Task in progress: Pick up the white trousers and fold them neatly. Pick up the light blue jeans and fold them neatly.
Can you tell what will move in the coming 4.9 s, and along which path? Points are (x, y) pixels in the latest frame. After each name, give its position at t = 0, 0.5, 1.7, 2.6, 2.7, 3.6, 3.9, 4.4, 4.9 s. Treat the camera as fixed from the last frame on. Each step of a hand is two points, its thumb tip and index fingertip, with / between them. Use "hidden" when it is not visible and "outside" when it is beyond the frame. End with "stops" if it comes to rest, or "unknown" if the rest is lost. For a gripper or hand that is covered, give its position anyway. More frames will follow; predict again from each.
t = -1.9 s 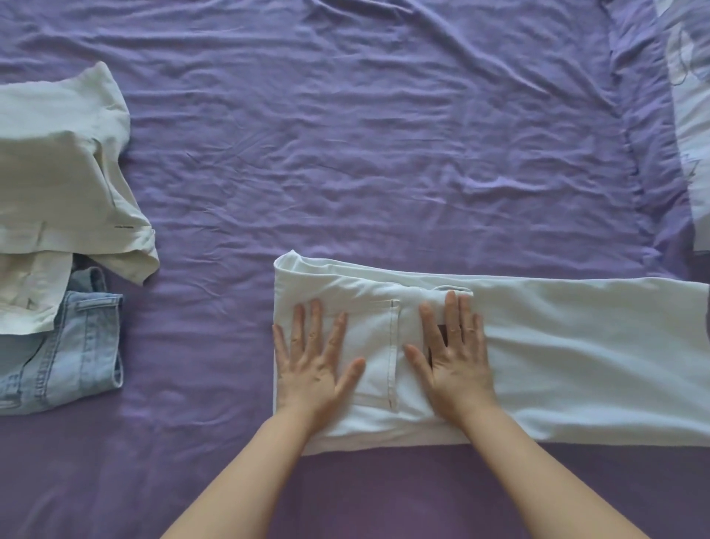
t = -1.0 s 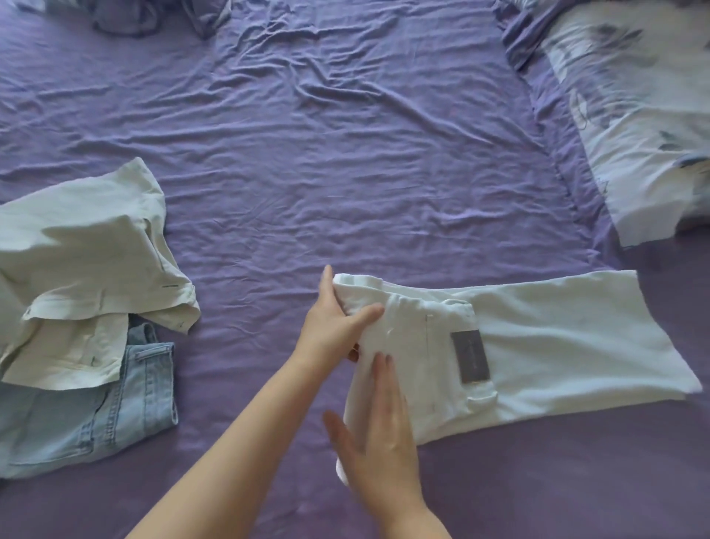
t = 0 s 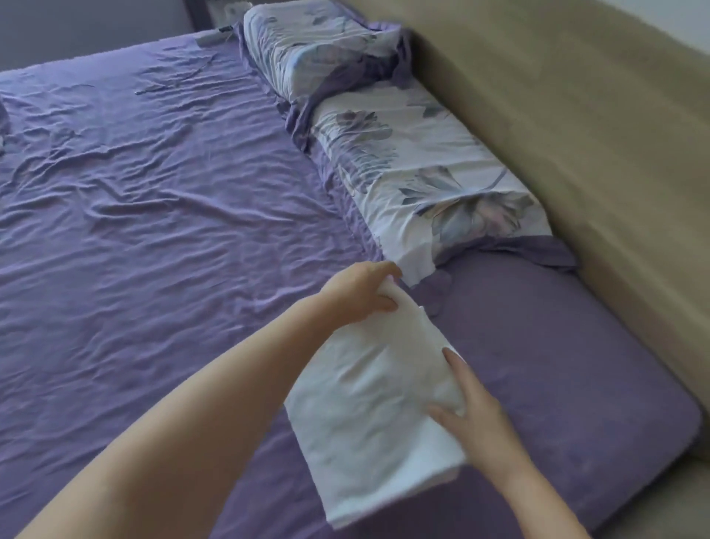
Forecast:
white trousers: (375, 402) (388, 389) (298, 289) (285, 279) stops
left hand: (393, 303)/(398, 272) (365, 387)/(350, 351) (225, 315)/(200, 284) (267, 365)/(246, 355) (276, 375)/(252, 364) outside outside outside outside
right hand: (428, 408)/(437, 349) (444, 378)/(452, 341) (347, 270)/(349, 257) (352, 322)/(354, 296) (338, 342)/(339, 310) outside outside outside outside

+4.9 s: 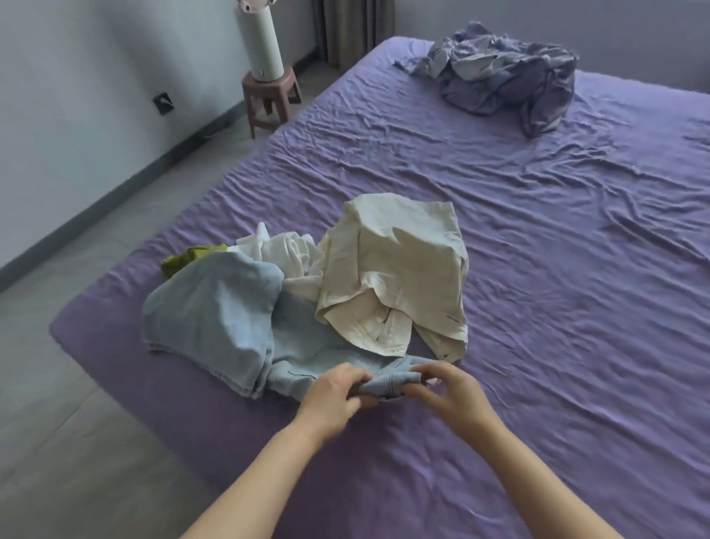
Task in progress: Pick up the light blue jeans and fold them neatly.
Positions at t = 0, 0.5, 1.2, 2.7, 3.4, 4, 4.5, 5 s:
light blue jeans: (283, 345) (391, 324) (652, 186) outside outside outside outside outside
left hand: (370, 396)/(375, 380) (439, 171)/(434, 174) unknown
right hand: (406, 388)/(407, 375) (540, 282)/(513, 223) unknown

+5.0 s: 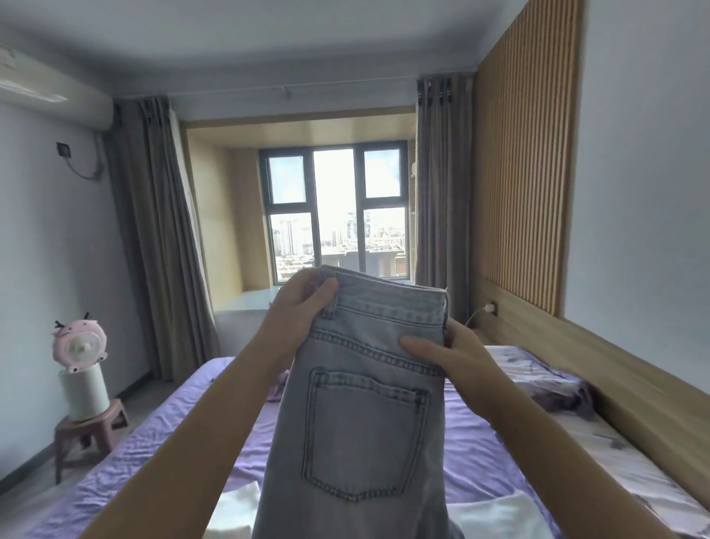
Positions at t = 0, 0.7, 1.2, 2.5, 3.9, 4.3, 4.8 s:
light blue jeans: (361, 433) (341, 467) (353, 478) outside outside outside outside
left hand: (337, 279)/(342, 278) (373, 348)/(342, 330) (346, 339)/(340, 301) (338, 468)/(298, 455) outside outside outside
right hand: (399, 346)/(400, 324) (344, 389)/(350, 367) (367, 423)/(373, 420) (420, 487)/(429, 472) outside outside outside

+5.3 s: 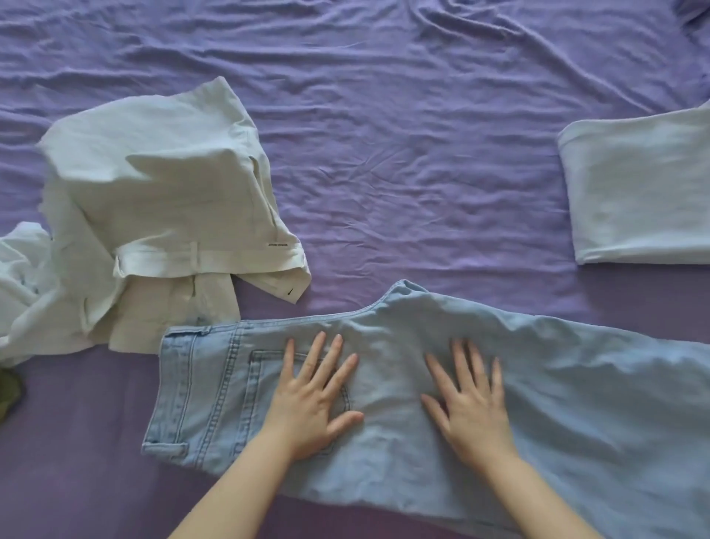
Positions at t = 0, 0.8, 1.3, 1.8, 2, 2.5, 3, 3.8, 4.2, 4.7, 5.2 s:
light blue jeans: (444, 411) (444, 411) (444, 411) (459, 413) (463, 421) (455, 423) (465, 421) (557, 419) (597, 391) (538, 397) (538, 397)
left hand: (359, 408)/(348, 356) (649, 504)/(641, 445) outside/(686, 424) (660, 366)/(658, 375) (553, 336)/(543, 348) (344, 330)/(329, 293) (458, 395)/(456, 353) (675, 353)/(656, 339) (709, 313)/outside (651, 471)/(647, 403) (487, 406)/(490, 363)
right hand: (421, 387)/(431, 358) (682, 417)/(696, 368) outside (655, 497)/(642, 433) (564, 519)/(552, 438) (303, 488)/(305, 428) (479, 473)/(480, 443) outside outside outside (522, 462)/(536, 409)

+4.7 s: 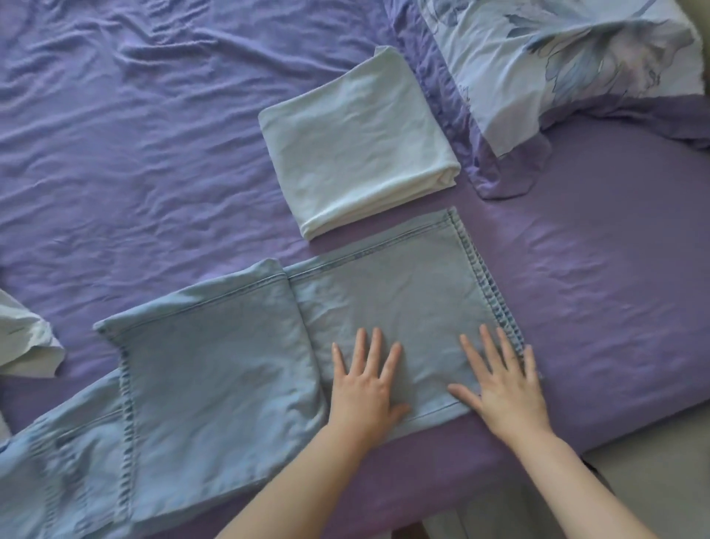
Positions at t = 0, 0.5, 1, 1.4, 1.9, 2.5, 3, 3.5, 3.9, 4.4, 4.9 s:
light blue jeans: (272, 383) (272, 383) (247, 390) (226, 395) (266, 386) (311, 334) (291, 366) stops
left hand: (406, 403)/(396, 342) (228, 407)/(229, 365) (132, 440)/(108, 423) (146, 414)/(161, 383) (274, 246)/(290, 242) (453, 233)/(467, 221) (412, 378)/(399, 328) (315, 469)/(303, 429) (278, 478)/(275, 480) outside/(194, 496) outside/(69, 502)
right hand: (451, 374)/(469, 351) (264, 446)/(273, 392) (149, 474)/(167, 425) (188, 426)/(175, 395) (422, 370)/(436, 360) (531, 351)/(550, 347) (445, 395)/(444, 371) (376, 434)/(366, 421) (388, 432)/(379, 426) (307, 484)/(277, 470) (177, 536)/(151, 507)

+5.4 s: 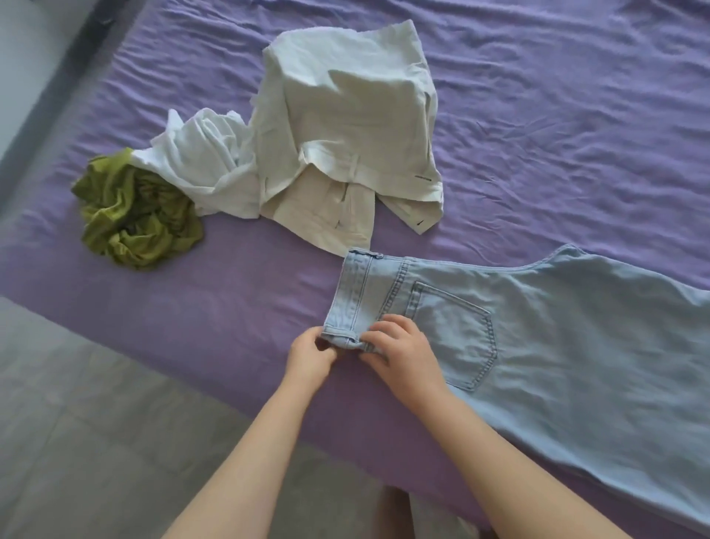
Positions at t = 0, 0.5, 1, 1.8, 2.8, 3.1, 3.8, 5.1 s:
light blue jeans: (544, 356) (536, 357) (537, 362) outside (696, 416) (692, 412) (692, 412) outside
left hand: (338, 349)/(336, 330) (323, 347)/(326, 339) (333, 334)/(331, 329) (676, 406)/(653, 390) (647, 417)/(621, 364) (633, 406)/(603, 355) (544, 384)/(565, 356) outside
right hand: (364, 362)/(366, 344) (350, 351)/(351, 343) (368, 334)/(378, 296) (657, 331)/(656, 282) (700, 419)/outside (681, 411)/outside (595, 397)/(623, 370) outside

